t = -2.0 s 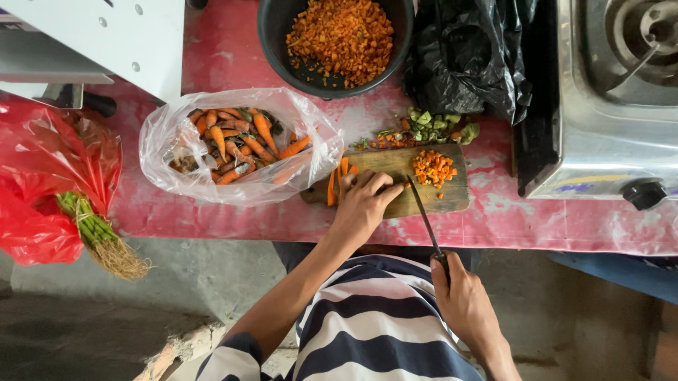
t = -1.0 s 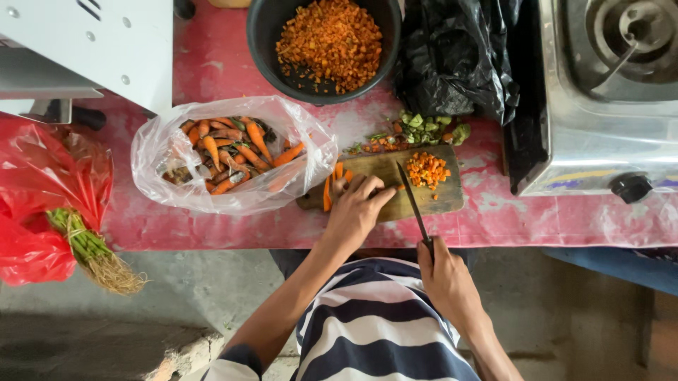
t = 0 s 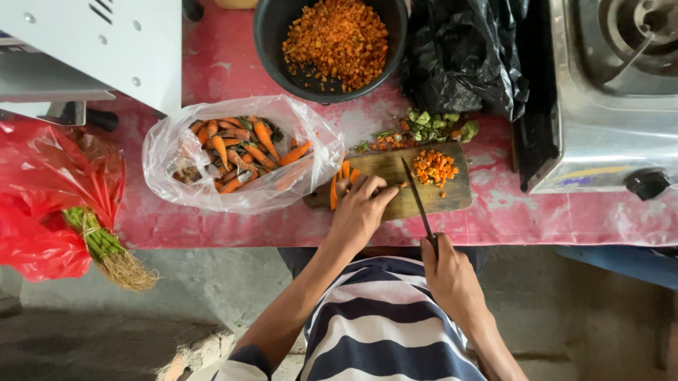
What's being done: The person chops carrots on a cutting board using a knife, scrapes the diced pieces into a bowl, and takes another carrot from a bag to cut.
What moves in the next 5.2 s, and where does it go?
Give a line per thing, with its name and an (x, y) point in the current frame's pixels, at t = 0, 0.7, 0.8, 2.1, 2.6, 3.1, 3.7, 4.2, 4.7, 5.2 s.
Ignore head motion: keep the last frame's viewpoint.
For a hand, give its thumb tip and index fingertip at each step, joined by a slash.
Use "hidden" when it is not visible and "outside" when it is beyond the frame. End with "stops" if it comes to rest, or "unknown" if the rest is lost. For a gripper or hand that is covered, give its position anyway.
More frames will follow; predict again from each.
black-handled kitchen knife: (421, 207) (422, 213) (419, 214) (414, 210) (414, 207) (415, 209) (419, 215) (424, 212) (429, 211) (419, 226)
carrot strip: (345, 169) (345, 169) (345, 169) (345, 169) (345, 169) (345, 169) (347, 169) (379, 191) (395, 183) (397, 190)
left hand: (384, 202)/(396, 189) (391, 196)/(397, 187) (391, 194)/(397, 184) (391, 197)/(396, 186) (390, 194)/(391, 185) (390, 198)/(390, 192) (364, 192)/(357, 173) (380, 198)/(378, 189) (399, 190)/(392, 181) (395, 205)/(390, 196)

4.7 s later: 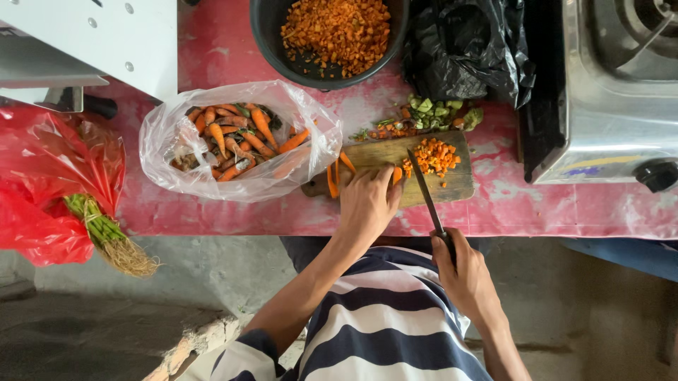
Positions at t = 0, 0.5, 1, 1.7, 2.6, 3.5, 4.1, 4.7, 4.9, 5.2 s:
black-handled kitchen knife: (430, 203) (419, 219) (420, 213) (426, 211) (422, 215) (422, 205) (424, 207) (424, 206) (424, 206) (419, 202)
left hand: (399, 181)/(392, 172) (395, 197)/(390, 188) (393, 197)/(391, 181) (399, 190)/(393, 174) (390, 186)/(386, 175) (386, 189)/(399, 180) (385, 188)/(397, 179) (392, 188)/(398, 182) stops
right hand: (437, 240)/(436, 240) (427, 250)/(426, 247) (426, 246)/(427, 245) (431, 247)/(432, 246) (429, 246)/(430, 246) (426, 241)/(434, 239) (431, 246)/(437, 247) (430, 239)/(436, 245) (431, 242)/(438, 247) (423, 235)/(435, 236)

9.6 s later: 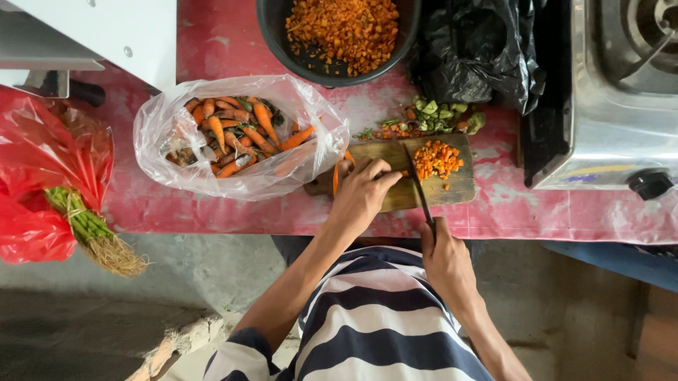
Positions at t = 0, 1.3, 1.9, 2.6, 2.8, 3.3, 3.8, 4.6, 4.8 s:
left hand: (387, 185)/(399, 175) (385, 184)/(398, 172) (379, 199)/(396, 180) (385, 190)/(401, 177) (386, 191)/(401, 177) (386, 197)/(399, 181) stops
right hand: (425, 227)/(433, 226) (425, 231)/(432, 237) (428, 229)/(435, 234) (428, 236)/(435, 242) (424, 232)/(433, 235) (424, 232)/(433, 234) (426, 234)/(433, 242) stops

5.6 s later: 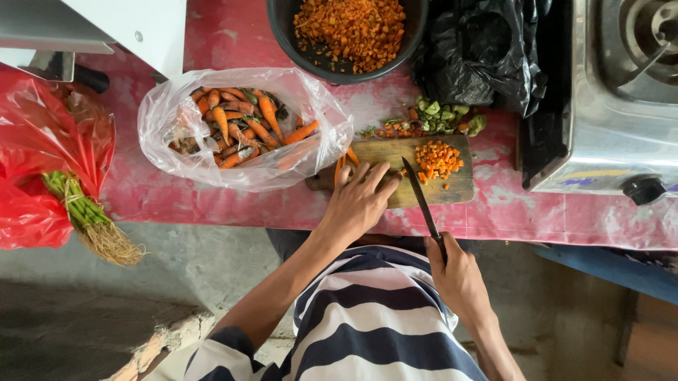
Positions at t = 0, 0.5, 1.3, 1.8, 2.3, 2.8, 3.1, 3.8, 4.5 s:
black-handled kitchen knife: (425, 208) (437, 202) (434, 219) (453, 221) (434, 208) (426, 206) (433, 205) (426, 218) (424, 214)
tapered carrot strip: (353, 156) (353, 156) (353, 156) (356, 162) (360, 168) (360, 154) (371, 154) (405, 171) (408, 172)
left hand: (384, 199)/(395, 179) (387, 198)/(401, 175) (390, 187)/(420, 183) (405, 168)/(422, 148) (370, 175)/(361, 157) (375, 185)/(371, 169) (373, 178)/(370, 163) (392, 182)/(401, 173) (388, 184)/(404, 173)
right hand: (430, 241)/(438, 253) (438, 233)/(442, 233) (440, 249)/(449, 241) (457, 252)/(460, 251) (441, 235)/(439, 240) (433, 232)/(432, 238) (437, 233)/(437, 245) (433, 250)/(435, 257) (430, 250)/(435, 252)

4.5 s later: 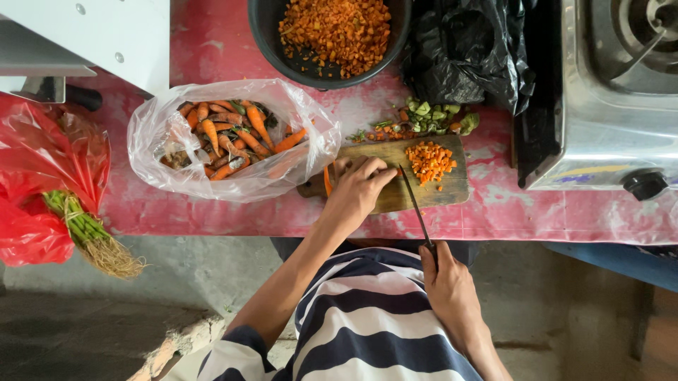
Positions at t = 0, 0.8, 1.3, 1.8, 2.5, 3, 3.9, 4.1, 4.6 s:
black-handled kitchen knife: (418, 214) (421, 213) (426, 210) (416, 199) (416, 199) (416, 207) (415, 197) (416, 204) (416, 198)
right hand: (425, 250)/(431, 252) (427, 248)/(434, 255) (432, 247)/(438, 256) (422, 234)/(430, 240) (421, 231)/(429, 240) (418, 241)/(427, 245) (420, 231)/(427, 235) (423, 239)/(429, 244) (420, 233)/(427, 241)

